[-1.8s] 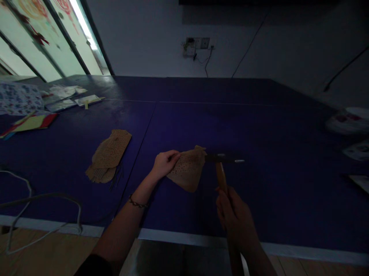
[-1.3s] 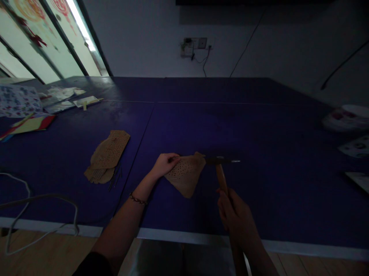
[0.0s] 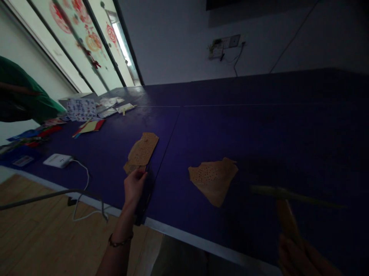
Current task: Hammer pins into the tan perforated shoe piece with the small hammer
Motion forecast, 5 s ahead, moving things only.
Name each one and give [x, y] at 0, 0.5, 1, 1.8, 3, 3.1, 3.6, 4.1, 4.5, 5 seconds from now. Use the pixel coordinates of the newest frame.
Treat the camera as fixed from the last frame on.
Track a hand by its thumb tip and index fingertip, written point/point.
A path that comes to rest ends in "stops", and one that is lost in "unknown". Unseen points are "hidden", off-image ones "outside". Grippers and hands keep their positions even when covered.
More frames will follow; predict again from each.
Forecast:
small wooden-handled hammer: hidden hidden hidden [260, 213] [256, 193] [257, 193] [272, 201] [273, 202] [266, 204] [263, 204]
tan perforated shoe piece: [214, 179] [214, 179] [214, 179] [214, 179] [220, 193] [220, 194] [220, 195] [221, 197] stops
thin metal pin: hidden hidden [157, 169] [232, 215] [229, 181] [229, 182] [242, 197] [243, 198] [238, 201] [235, 202]
left hand: [147, 172]/[147, 174] [147, 177]/[147, 179] [156, 176]/[156, 178] [228, 215]/[233, 217] [222, 182]/[223, 184] [223, 183]/[223, 185] [220, 184]/[219, 185] [221, 187]/[221, 187] [222, 188]/[223, 187] [222, 188]/[225, 188]

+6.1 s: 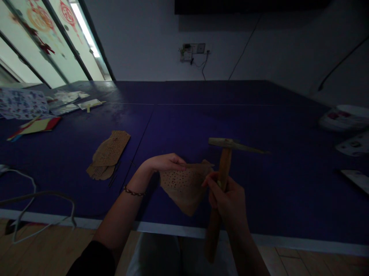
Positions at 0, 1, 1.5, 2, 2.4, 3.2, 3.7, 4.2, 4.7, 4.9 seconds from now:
small wooden-handled hammer: [221, 182] [214, 185] [213, 186] [213, 188] [212, 189] [206, 201] [204, 200] [220, 195] [215, 182] [215, 181]
tan perforated shoe piece: [185, 186] [185, 187] [184, 190] [184, 192] [184, 191] [183, 185] [183, 187] [185, 184] [184, 181] [187, 177]
thin metal pin: [202, 184] [196, 188] hidden hidden hidden hidden hidden hidden [190, 170] [191, 171]
left hand: [186, 172]/[189, 176] [187, 173]/[188, 177] [188, 176]/[189, 180] [190, 179]/[195, 181] [189, 177]/[194, 178] [185, 172]/[191, 171] [184, 172]/[190, 170] [183, 173]/[187, 173] [183, 171]/[185, 170] [183, 163]/[184, 164]
right hand: [206, 178]/[207, 181] [199, 180]/[200, 186] unknown

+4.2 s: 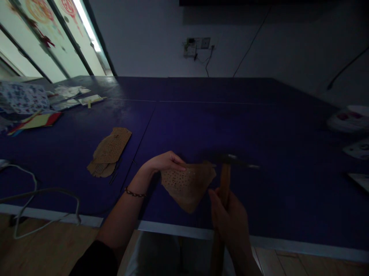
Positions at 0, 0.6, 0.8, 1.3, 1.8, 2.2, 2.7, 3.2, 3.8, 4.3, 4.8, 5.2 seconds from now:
small wooden-handled hammer: [224, 196] [218, 183] [219, 181] [219, 187] [218, 189] [218, 191] [217, 191] [217, 192] [218, 192] [218, 192] [234, 185] [226, 183]
tan perforated shoe piece: [187, 184] [187, 180] [189, 177] [190, 179] [189, 183] [188, 184] [189, 186] [187, 185] stops
thin metal pin: hidden hidden hidden hidden hidden [159, 159] [190, 168] [157, 160] hidden hidden [152, 163] [152, 163]
left hand: [186, 172]/[190, 172] [185, 170]/[188, 169] [185, 162]/[187, 163] [135, 158]/[136, 159] [131, 163]/[134, 165] [154, 158]/[156, 158] [185, 165]/[189, 166] [157, 159]/[154, 165] [150, 163]/[153, 161] [156, 159]/[162, 158] [173, 179]/[174, 172] [175, 181]/[176, 175]
right hand: [210, 191]/[212, 199] [204, 168]/[214, 171] [207, 168]/[216, 171] [208, 171]/[216, 173] [207, 171]/[214, 173] [206, 172]/[214, 174] [205, 171]/[213, 174] [205, 171]/[213, 174] [206, 172]/[213, 173] [207, 172]/[213, 174] [224, 164]/[222, 174] [215, 171]/[220, 178]

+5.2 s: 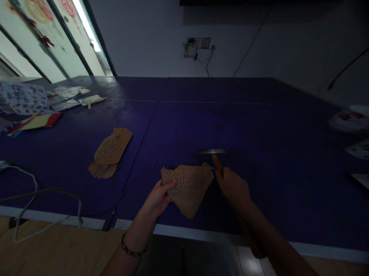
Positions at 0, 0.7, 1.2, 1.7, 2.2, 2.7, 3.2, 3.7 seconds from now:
small wooden-handled hammer: [228, 184] [219, 187] stops
tan perforated shoe piece: [187, 187] [186, 187] [184, 189] [184, 192] [183, 192] [183, 189] [182, 185] [176, 177]
thin metal pin: hidden hidden hidden hidden hidden [196, 173] [204, 168] hidden
left hand: [177, 182]/[177, 176] [176, 182]/[177, 176] [178, 183]/[178, 178] [180, 185]/[179, 179] [179, 183]/[177, 181] [176, 182]/[176, 180] [174, 181]/[172, 176] [166, 177]/[163, 173]
right hand: [217, 172]/[221, 179] [210, 172]/[215, 177] [193, 178]/[191, 180] [193, 181]/[192, 180] [192, 181]/[190, 183] [203, 176]/[198, 179] [208, 172]/[205, 171] [199, 259]/[201, 226]

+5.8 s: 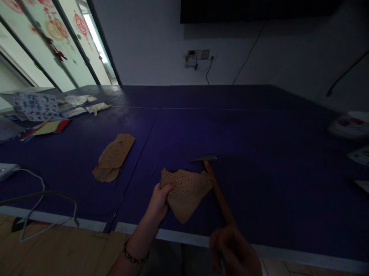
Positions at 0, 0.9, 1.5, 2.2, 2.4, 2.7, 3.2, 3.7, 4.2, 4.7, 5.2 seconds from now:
tan perforated shoe piece: [185, 192] [185, 186] [182, 182] [182, 185] [182, 185] [182, 186] [182, 187] [182, 188] [183, 188] [184, 185] [187, 193]
thin metal pin: [223, 264] [204, 173] [191, 179] [196, 177] [196, 177] [197, 177] [197, 178] [197, 178] [195, 178] [194, 177] [193, 180]
left hand: [176, 184]/[174, 180] [180, 184]/[176, 173] [181, 185]/[173, 173] [180, 184]/[169, 173] [180, 184]/[169, 173] [180, 185]/[165, 174] [179, 184]/[168, 174] [179, 186]/[170, 178] [180, 185]/[168, 174] [174, 185]/[178, 183] [176, 177]/[177, 171]
right hand: [219, 239]/[212, 248] [204, 177]/[203, 178] [193, 182]/[188, 184] [199, 180]/[195, 181] [199, 180]/[194, 181] [198, 180]/[194, 189] [199, 181]/[194, 185] [199, 181]/[194, 190] [196, 181]/[198, 179] [202, 182]/[209, 168] [204, 183]/[208, 171]

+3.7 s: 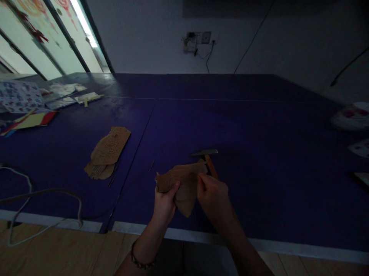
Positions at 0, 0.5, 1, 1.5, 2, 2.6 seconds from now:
small wooden-handled hammer: [219, 183] [219, 183] [219, 183] [219, 183] [222, 188] [233, 181]
tan perforated shoe piece: [182, 184] [183, 185] [184, 181] [188, 190] [190, 183] [185, 181]
left hand: [179, 182]/[169, 173] [180, 181]/[167, 169] [174, 182]/[178, 179] [176, 174]/[177, 167] [197, 173]/[197, 173] [190, 171]/[195, 171]
right hand: [200, 178]/[195, 186] [197, 177]/[200, 175] [204, 178]/[210, 163] [206, 179]/[210, 166] [212, 184]/[217, 174] [228, 180]/[227, 185]

